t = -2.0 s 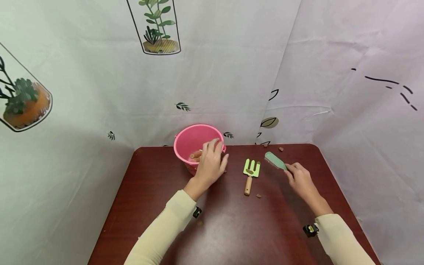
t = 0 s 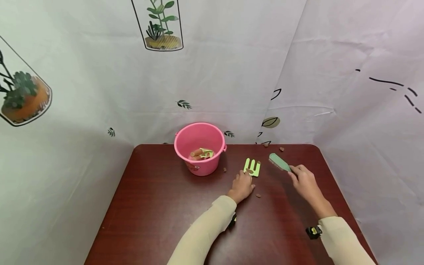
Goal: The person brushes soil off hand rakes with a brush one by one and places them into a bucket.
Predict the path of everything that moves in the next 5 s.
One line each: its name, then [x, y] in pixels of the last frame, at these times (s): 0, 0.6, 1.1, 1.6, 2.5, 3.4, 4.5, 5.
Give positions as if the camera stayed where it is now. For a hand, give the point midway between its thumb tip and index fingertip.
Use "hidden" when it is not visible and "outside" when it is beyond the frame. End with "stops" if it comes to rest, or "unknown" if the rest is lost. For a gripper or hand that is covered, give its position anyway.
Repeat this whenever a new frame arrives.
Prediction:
light green hand rake with wooden handle: [250, 174] [250, 174] [246, 171] [246, 169] [240, 165] [236, 165] [231, 165] [230, 163]
mint green cleaning brush: [284, 166] [284, 167] [284, 167] [278, 164] [257, 165] [251, 164] [262, 159] [260, 158]
left hand: [250, 183] [247, 182] [241, 178] [240, 178] [233, 168] [228, 168] [224, 170] [223, 169]
right hand: [289, 170] [290, 172] [289, 172] [283, 170] [261, 171] [255, 169] [266, 164] [264, 165]

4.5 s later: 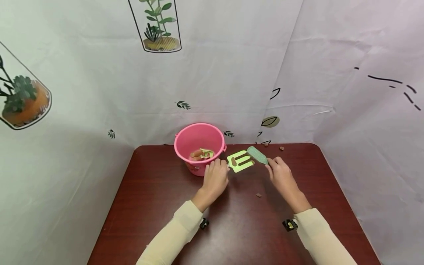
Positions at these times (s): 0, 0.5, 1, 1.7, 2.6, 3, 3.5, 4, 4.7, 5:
mint green cleaning brush: [262, 158] [260, 158] [245, 167] [255, 162] [264, 159] [253, 163] [247, 168] [248, 166] [251, 162] [253, 163]
right hand: [266, 164] [264, 164] [249, 172] [259, 168] [268, 165] [257, 168] [251, 173] [252, 172] [256, 168] [258, 168]

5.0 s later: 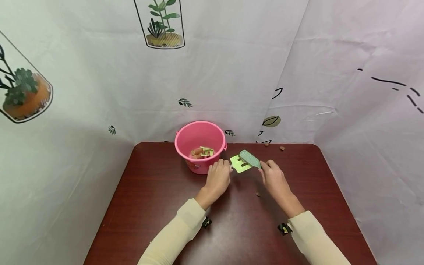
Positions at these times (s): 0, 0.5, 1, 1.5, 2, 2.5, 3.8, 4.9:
mint green cleaning brush: [254, 162] [258, 160] [262, 159] [250, 166] [257, 163] [265, 160] [254, 164] [271, 159]
right hand: [259, 167] [263, 166] [266, 164] [253, 172] [261, 169] [269, 166] [259, 169] [276, 164]

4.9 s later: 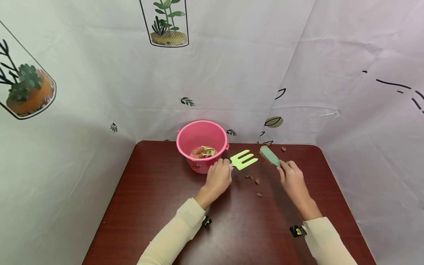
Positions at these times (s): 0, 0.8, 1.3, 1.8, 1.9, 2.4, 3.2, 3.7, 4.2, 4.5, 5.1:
mint green cleaning brush: [274, 160] [269, 157] [262, 160] [249, 166] [248, 167] [247, 167] [249, 165] [253, 162] [263, 160] [266, 156] [249, 162]
right hand: [278, 165] [274, 163] [266, 166] [253, 171] [251, 172] [251, 173] [253, 171] [258, 169] [267, 166] [271, 162] [254, 169]

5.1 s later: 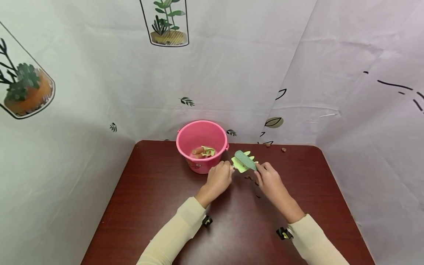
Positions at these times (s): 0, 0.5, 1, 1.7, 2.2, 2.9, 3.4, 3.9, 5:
light green hand rake with wooden handle: [235, 166] [235, 167] [235, 167] [222, 153] [204, 143] [202, 142] [206, 147] [208, 150] [208, 150]
mint green cleaning brush: [249, 163] [253, 163] [263, 161] [271, 162] [275, 163] [281, 165] [281, 165] [281, 168] [287, 168]
left hand: [229, 172] [228, 172] [228, 172] [215, 158] [197, 151] [196, 147] [200, 148] stops
right hand: [254, 169] [257, 168] [267, 166] [276, 167] [280, 169] [286, 170] [286, 171] [287, 173] [292, 174]

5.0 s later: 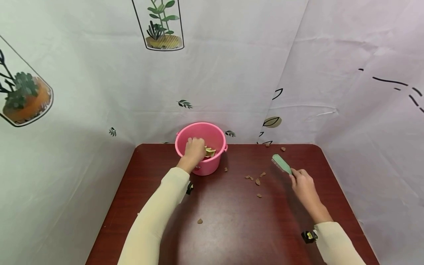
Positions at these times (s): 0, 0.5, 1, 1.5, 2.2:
mint green cleaning brush: [286, 167] [284, 171] [283, 181] [281, 184] [278, 185]
left hand: [200, 149] [199, 145] [208, 157] [199, 178] [186, 187]
right hand: [291, 173] [290, 179] [288, 187] [284, 191] [281, 196]

